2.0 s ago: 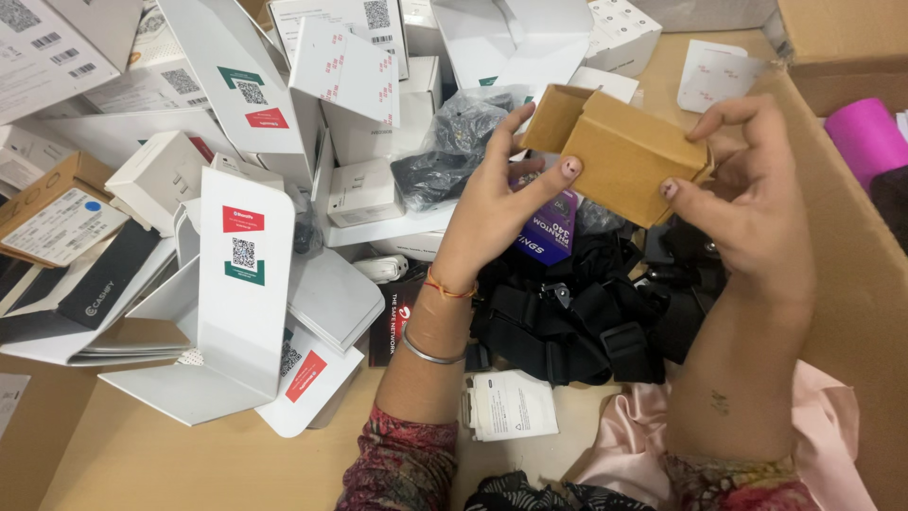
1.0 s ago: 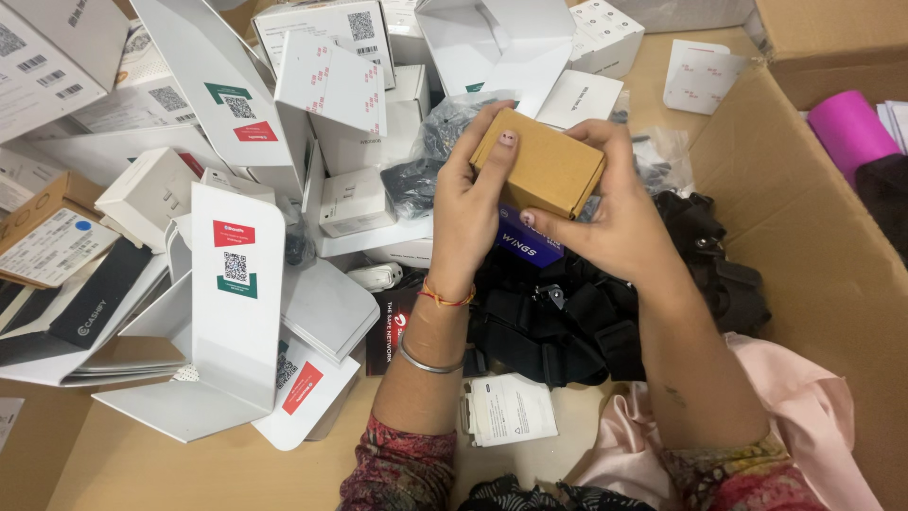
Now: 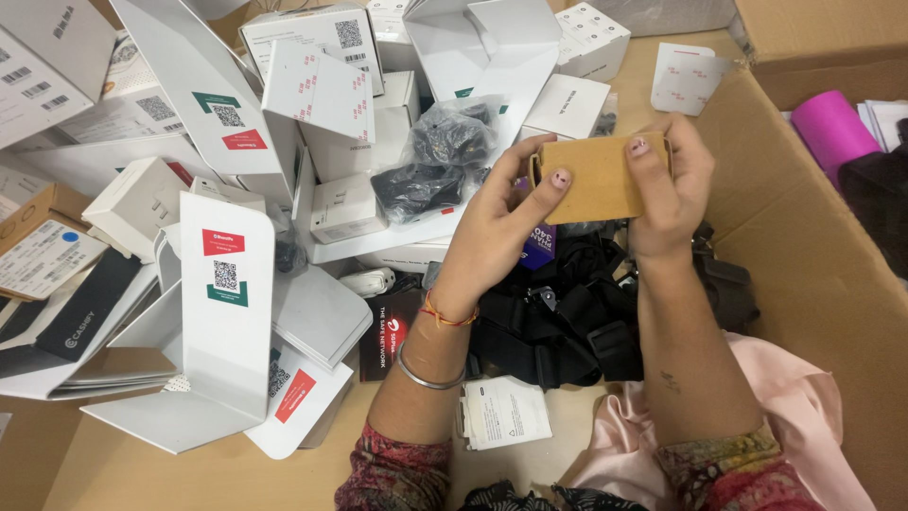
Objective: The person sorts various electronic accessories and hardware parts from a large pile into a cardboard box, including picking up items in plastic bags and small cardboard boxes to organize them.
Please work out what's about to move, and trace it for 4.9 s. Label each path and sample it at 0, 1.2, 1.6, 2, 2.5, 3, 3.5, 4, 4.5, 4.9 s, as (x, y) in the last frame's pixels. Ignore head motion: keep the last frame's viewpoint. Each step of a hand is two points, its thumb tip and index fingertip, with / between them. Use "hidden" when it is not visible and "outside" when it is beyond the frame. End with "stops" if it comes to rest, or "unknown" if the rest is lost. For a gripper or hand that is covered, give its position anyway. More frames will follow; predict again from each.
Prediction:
small brown cardboard box: (596, 179) (523, 200) (524, 205) (538, 198) (716, 155) outside (832, 124) (819, 116) (806, 108) (800, 128)
left hand: (559, 180)/(549, 141) (507, 164)/(495, 163) (503, 168)/(495, 173) (511, 161)/(509, 165) (657, 193)/(632, 132) (833, 96)/(839, 81) (785, 90)/(773, 88) (799, 116)/(778, 117) (770, 136)/(778, 130) (595, 145)/(604, 128)
right hand: (642, 142)/(637, 159) (532, 185)/(519, 137) (530, 193)/(514, 148) (535, 181)/(523, 137) (694, 187)/(654, 85) (894, 174)/outside (810, 160)/(833, 115) (827, 154)/(837, 128) (799, 155)/(813, 153) (674, 197)/(671, 181)

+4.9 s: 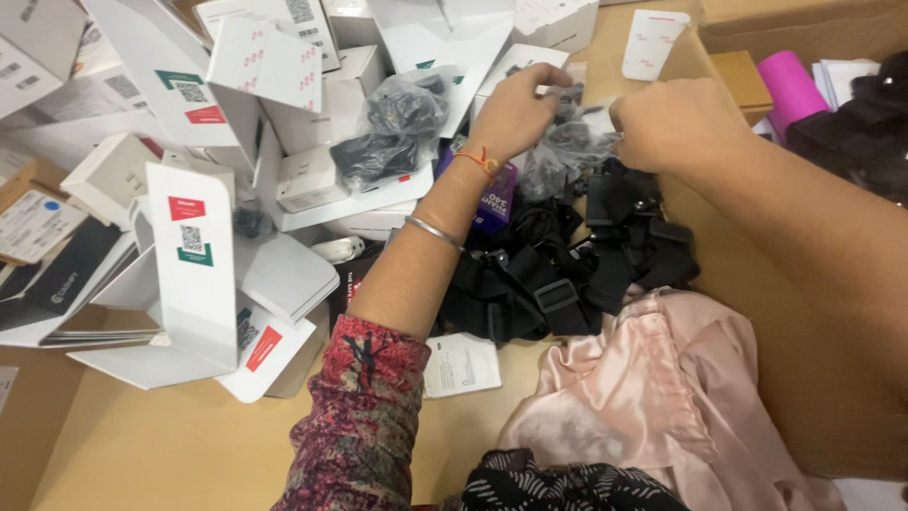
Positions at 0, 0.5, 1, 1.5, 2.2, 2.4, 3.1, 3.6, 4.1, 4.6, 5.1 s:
clear zip bag of black parts: (548, 170) (541, 164) (533, 156) (510, 162) (489, 187) (502, 187) (489, 146) (488, 176) (502, 197) (503, 154) (521, 169)
left hand: (551, 98)/(562, 82) (492, 151)/(499, 145) (507, 141)/(502, 102) (475, 136)/(473, 126) (477, 131)/(455, 117) (489, 132)/(466, 146) (477, 122)/(488, 122) (483, 127)/(486, 131) (487, 137)/(498, 143) (452, 142)/(443, 88) (477, 164)/(477, 146)
right hand: (625, 149)/(626, 134) (531, 162)/(545, 151) (543, 126)/(551, 117) (528, 121)/(529, 110) (508, 162)/(517, 158) (513, 151)/(528, 148) (482, 145)/(489, 134) (493, 150)/(498, 148) (495, 132)/(512, 128) (541, 85)/(553, 88) (542, 100)/(553, 100)

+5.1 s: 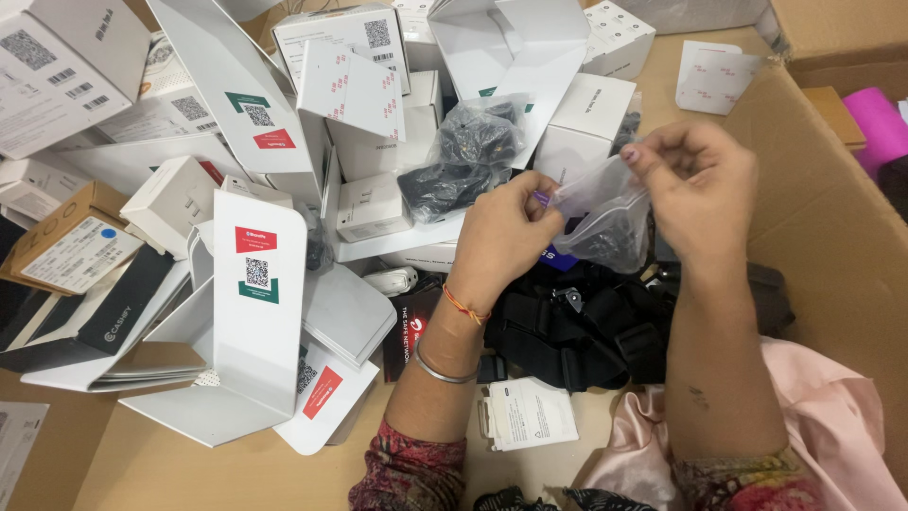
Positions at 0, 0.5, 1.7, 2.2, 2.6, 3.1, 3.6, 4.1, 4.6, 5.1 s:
clear zip bag of black parts: (603, 217) (589, 214) (563, 250) (564, 245) (555, 247) (556, 219) (562, 237) (580, 245) (567, 259) (575, 249)
left hand: (558, 213)/(554, 192) (564, 204)/(542, 194) (547, 214)/(546, 197) (568, 201)/(565, 185) (561, 190)/(557, 179) (529, 175)/(537, 165) (546, 195)/(542, 188) (576, 225)/(559, 188) (560, 223)/(552, 207) (564, 219)/(555, 194)
right hand: (631, 147)/(643, 147) (613, 160)/(625, 157) (572, 208)/(585, 189) (583, 200)/(593, 188) (577, 172)/(586, 182) (577, 195)/(590, 180) (587, 206)/(594, 184) (583, 209)/(591, 195) (583, 223)/(588, 205) (580, 213)/(588, 195)

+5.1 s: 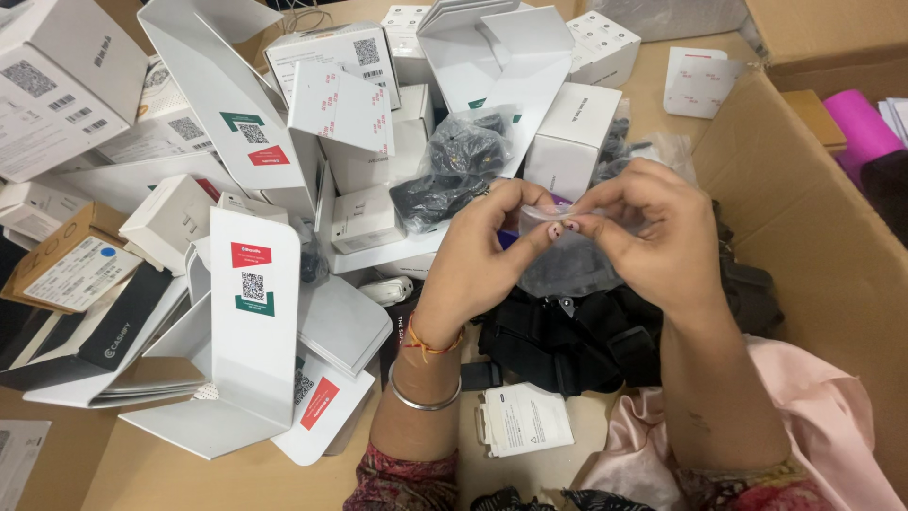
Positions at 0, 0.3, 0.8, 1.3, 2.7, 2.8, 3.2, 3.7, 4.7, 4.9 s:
clear zip bag of black parts: (567, 257) (561, 265) (560, 251) (551, 272) (578, 266) (567, 265) (572, 204) (534, 185) (589, 210) (582, 205)
left hand: (556, 228)/(547, 205) (561, 229)/(548, 208) (546, 217)/(541, 202) (551, 248)/(541, 226) (567, 229)/(560, 217) (561, 222)/(557, 211) (560, 197)/(491, 135) (506, 172)/(520, 168) (575, 257)/(561, 180) (565, 249)/(550, 185)
right hand: (572, 222)/(579, 205) (576, 223)/(578, 205) (576, 232)/(585, 204) (565, 243)/(578, 235) (593, 223)/(593, 204) (585, 238)/(588, 203) (621, 167)/(618, 157) (556, 240)/(613, 167) (587, 263)/(591, 155) (579, 257)/(587, 163)

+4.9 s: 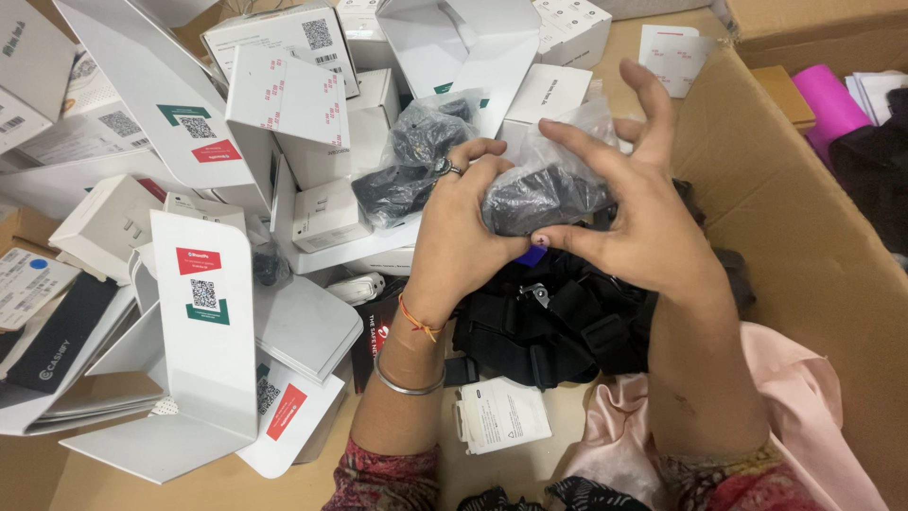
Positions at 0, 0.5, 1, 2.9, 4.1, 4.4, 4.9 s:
clear zip bag of black parts: (546, 189) (623, 45) outside hidden hidden hidden hidden
clear zip bag of black mounts: (433, 131) (433, 131) (433, 131) (393, 144) (479, 141) (494, 169) (509, 201)
left hand: (532, 235)/(514, 169) (645, 76)/(574, 39) outside (473, 110)/(463, 89) (456, 118)/(432, 99) (483, 145)/(472, 131) (503, 177)/(492, 167)
right hand: (545, 243)/(549, 144) (657, 20)/(635, 25) outside (701, 114)/(723, 90) (523, 174)/(538, 171) (521, 191)/(558, 123) (546, 163)/(549, 144)

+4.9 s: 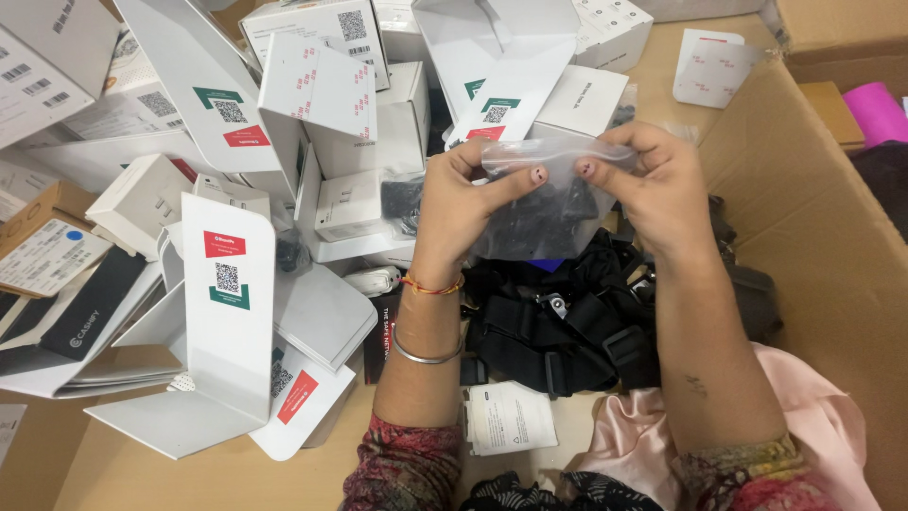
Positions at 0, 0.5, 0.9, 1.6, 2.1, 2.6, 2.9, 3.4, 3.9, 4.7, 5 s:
clear zip bag of black mounts: (546, 202) (567, 198) (563, 201) (563, 209) (552, 207) (578, 163) (568, 180) (555, 175) (569, 199) (528, 193) (527, 200)
left hand: (540, 177)/(529, 166) (529, 163)/(523, 155) (538, 162)/(530, 163) (549, 181)/(540, 175) (538, 183)/(498, 199) (525, 158)/(526, 134) (525, 168)/(516, 158) (505, 147)/(499, 141) (549, 168)/(542, 176) (506, 152)/(503, 170) (489, 147)/(505, 169)
right hand: (583, 165)/(588, 146) (597, 152)/(602, 139) (588, 160)/(597, 154) (584, 170)/(595, 157) (566, 190)/(550, 165) (633, 114)/(612, 115) (624, 117)/(600, 126) (629, 118)/(591, 129) (630, 123)/(589, 135) (506, 243)/(537, 135) (516, 244)/(526, 151)

